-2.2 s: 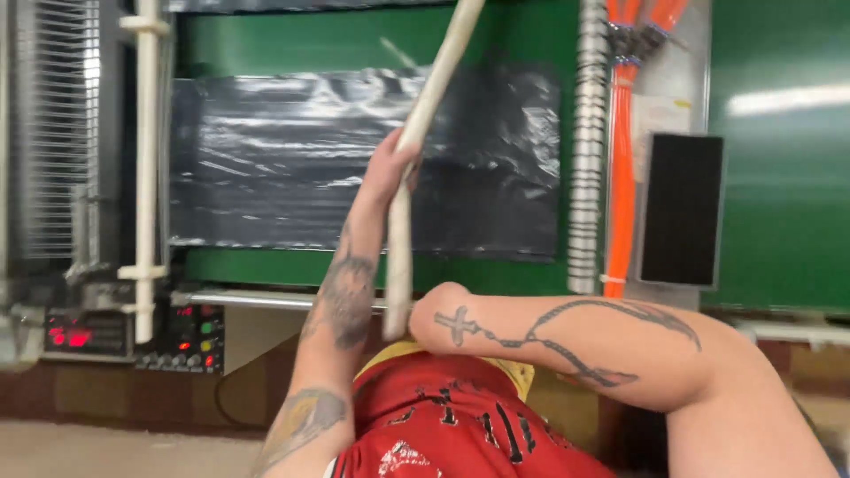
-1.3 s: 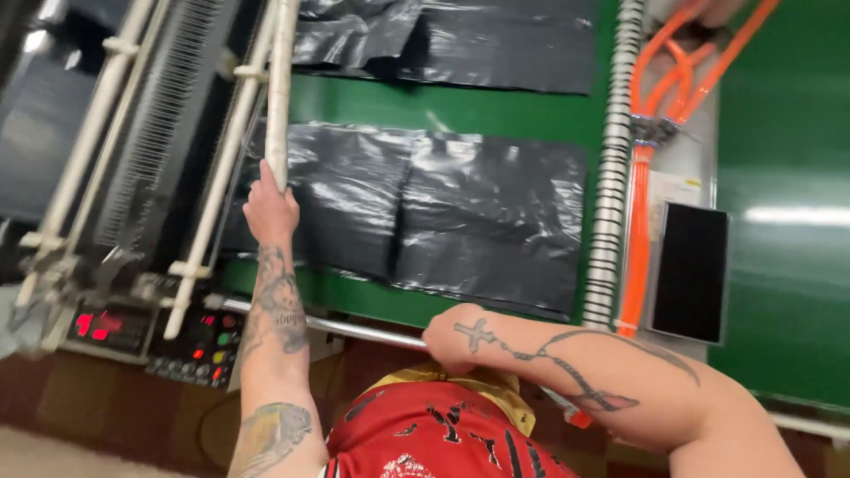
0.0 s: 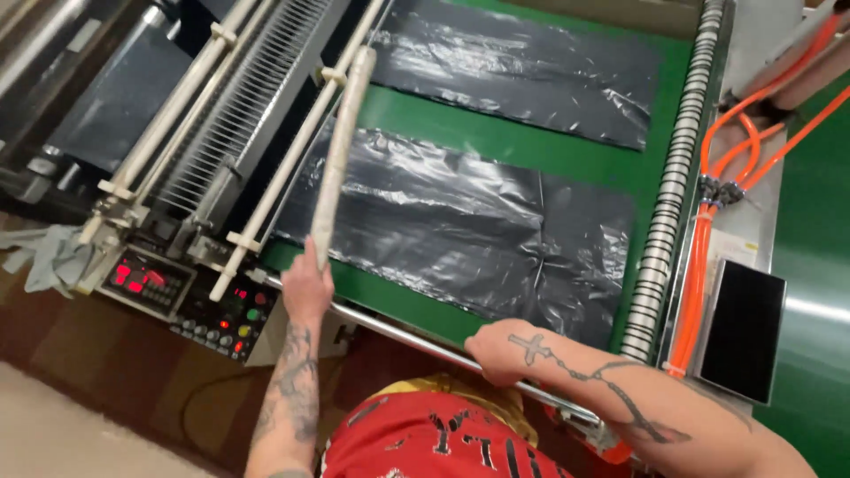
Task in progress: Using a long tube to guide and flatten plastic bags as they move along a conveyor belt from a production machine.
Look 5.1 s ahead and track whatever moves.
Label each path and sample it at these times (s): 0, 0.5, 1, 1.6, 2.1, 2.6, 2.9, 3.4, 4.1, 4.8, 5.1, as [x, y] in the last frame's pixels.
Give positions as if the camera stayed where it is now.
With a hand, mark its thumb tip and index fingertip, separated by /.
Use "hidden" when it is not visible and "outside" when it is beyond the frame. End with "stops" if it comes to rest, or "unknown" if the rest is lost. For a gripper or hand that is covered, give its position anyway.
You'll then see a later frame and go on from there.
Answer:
long white bent tube: [332, 179] [426, 129] [592, 198] [352, 215] [371, 148] [574, 195] [456, 178] [304, 196] [539, 166] [366, 204] [354, 221]
left hand: [328, 266]/[310, 238] [418, 178]/[406, 150] [590, 220]/[580, 187] [358, 278]/[335, 250] [375, 179]/[356, 151] [579, 206]/[576, 184] [433, 198]/[434, 178] [322, 258]/[295, 235] [538, 187]/[525, 162] [359, 283]/[340, 254] [349, 297]/[332, 272]
right hand: [487, 366]/[491, 361] [479, 366]/[482, 366] [465, 366]/[460, 365] [487, 372]/[483, 352] [469, 368]/[470, 368] [477, 369]/[478, 380] [466, 358]/[473, 370] [480, 363]/[482, 356] [463, 360]/[463, 365] [481, 367]/[487, 367] [472, 369]/[473, 368]

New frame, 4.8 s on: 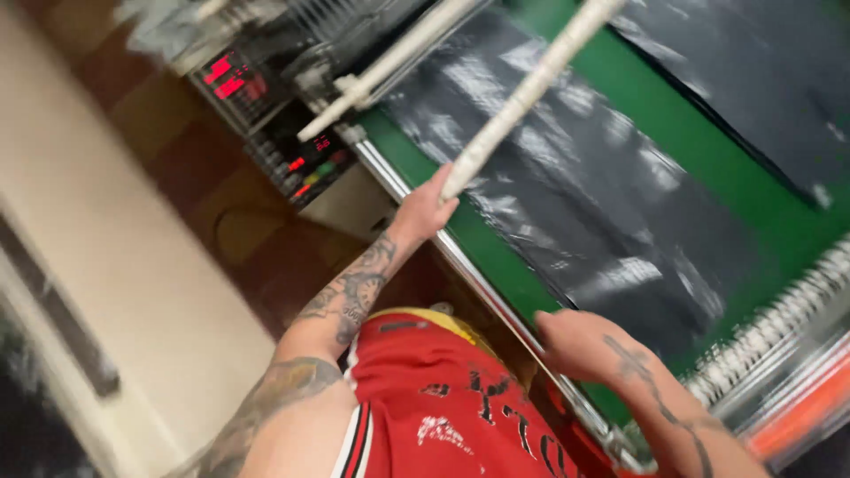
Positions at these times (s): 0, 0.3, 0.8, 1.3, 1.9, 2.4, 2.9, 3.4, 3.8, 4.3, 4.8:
long white bent tube: [502, 122] [486, 137] [487, 131] [488, 128] [487, 127] [483, 114] [584, 18] [734, 179] [562, 150] [514, 169] [466, 5]
left hand: [455, 202]/[449, 164] [441, 212]/[435, 179] [441, 212]/[432, 179] [440, 212]/[431, 180] [439, 212]/[430, 180] [442, 183]/[435, 149] [564, 62]/[556, 24] [721, 186]/[720, 173] [496, 222]/[496, 182] [466, 238]/[464, 204] [446, 92]/[459, 74]
right hand: [558, 345]/[561, 348] [547, 342]/[544, 341] [545, 339]/[542, 334] [547, 338]/[545, 339] [546, 337]/[545, 338] [539, 337]/[536, 329] [536, 328]/[537, 330] [543, 318]/[541, 323] [534, 330]/[538, 332] [544, 335]/[546, 328] [429, 235]/[445, 231]

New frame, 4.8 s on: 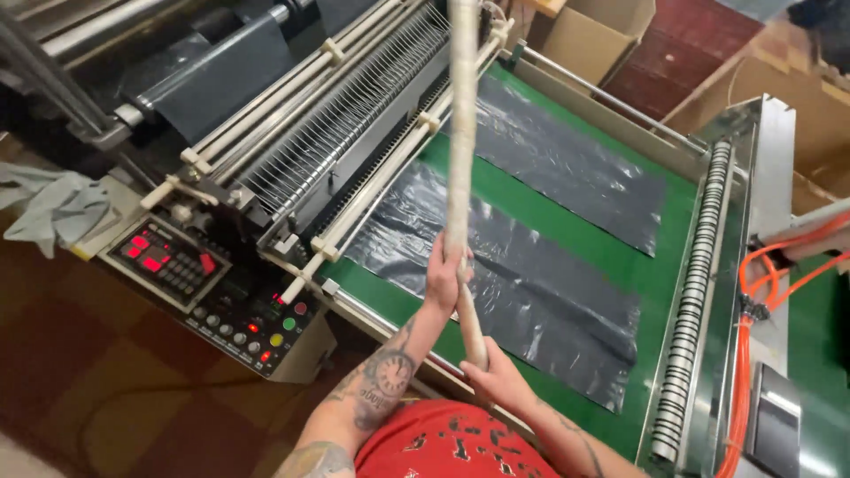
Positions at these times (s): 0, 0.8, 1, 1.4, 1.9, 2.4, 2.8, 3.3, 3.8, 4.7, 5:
long white bent tube: [460, 186] [609, 290] [610, 288] [525, 241] [472, 181] [616, 284] [587, 266] [462, 187] [516, 210] [507, 218] [437, 187]
left hand: [461, 247]/[460, 231] [407, 318]/[394, 322] [424, 325]/[390, 327] [408, 349]/[389, 329] [404, 348]/[387, 328] stops
right hand: [463, 364]/[471, 356] [569, 364]/[562, 369] [582, 364]/[566, 359] [495, 350]/[508, 330] [461, 300]/[472, 286] [557, 367]/[574, 371] [540, 362]/[560, 353] [456, 314]/[467, 294] [484, 311]/[502, 302] [479, 322]/[492, 303] [444, 305]/[454, 282]

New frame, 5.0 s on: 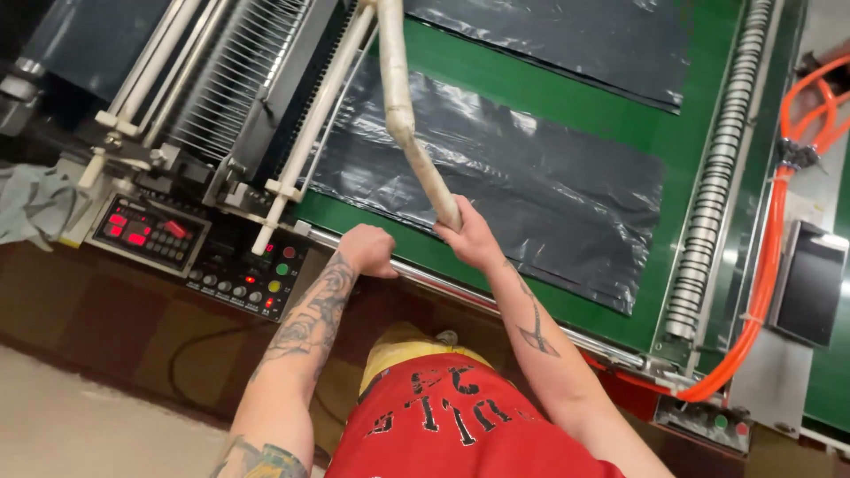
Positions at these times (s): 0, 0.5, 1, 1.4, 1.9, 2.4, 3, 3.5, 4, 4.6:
long white bent tube: [396, 93] [515, 91] [646, 164] [498, 94] [391, 84] [621, 167] [561, 141] [432, 73] [631, 122] [595, 130]
left hand: [401, 274]/[382, 258] [399, 273]/[381, 256] [402, 272]/[383, 259] [399, 272]/[381, 258] [398, 276]/[380, 256] [397, 271]/[378, 253] [396, 273]/[384, 258] [417, 274]/[399, 267] [416, 273]/[403, 257] [402, 271]/[390, 260]
right hand: [435, 227]/[442, 199] [493, 220]/[509, 206] [585, 253]/[596, 248] [485, 226]/[502, 203] [428, 217]/[439, 190] [564, 259]/[585, 260] [515, 258]/[531, 237] [469, 228]/[476, 202] [553, 251]/[560, 248] [544, 237]/[564, 220]

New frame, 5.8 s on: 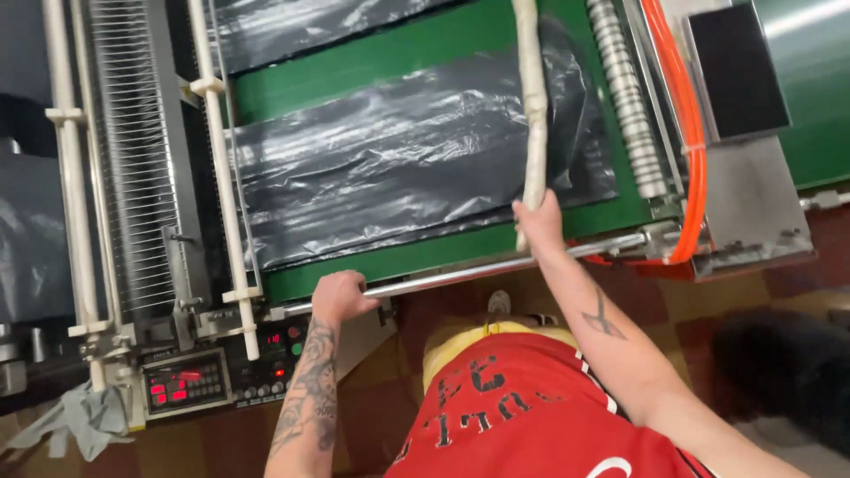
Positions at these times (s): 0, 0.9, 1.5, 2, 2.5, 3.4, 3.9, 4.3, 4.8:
long white bent tube: [533, 80] [261, 163] [443, 86] [483, 90] [260, 149] [528, 64] [412, 114] [295, 165] [354, 186]
left hand: [378, 301]/[359, 296] [375, 300]/[357, 294] [378, 299]/[357, 295] [379, 298]/[359, 292] [373, 301]/[351, 293] [375, 297]/[353, 288] [374, 302]/[355, 295] [391, 299]/[354, 293] [368, 267]/[374, 270]
right hand: [517, 203]/[535, 192] [373, 253]/[367, 221] [471, 209]/[485, 187] [496, 218]/[508, 190] [386, 259]/[381, 228] [519, 196]/[541, 184] [466, 250]/[474, 215] [405, 258]/[400, 226] [448, 287]/[438, 256]

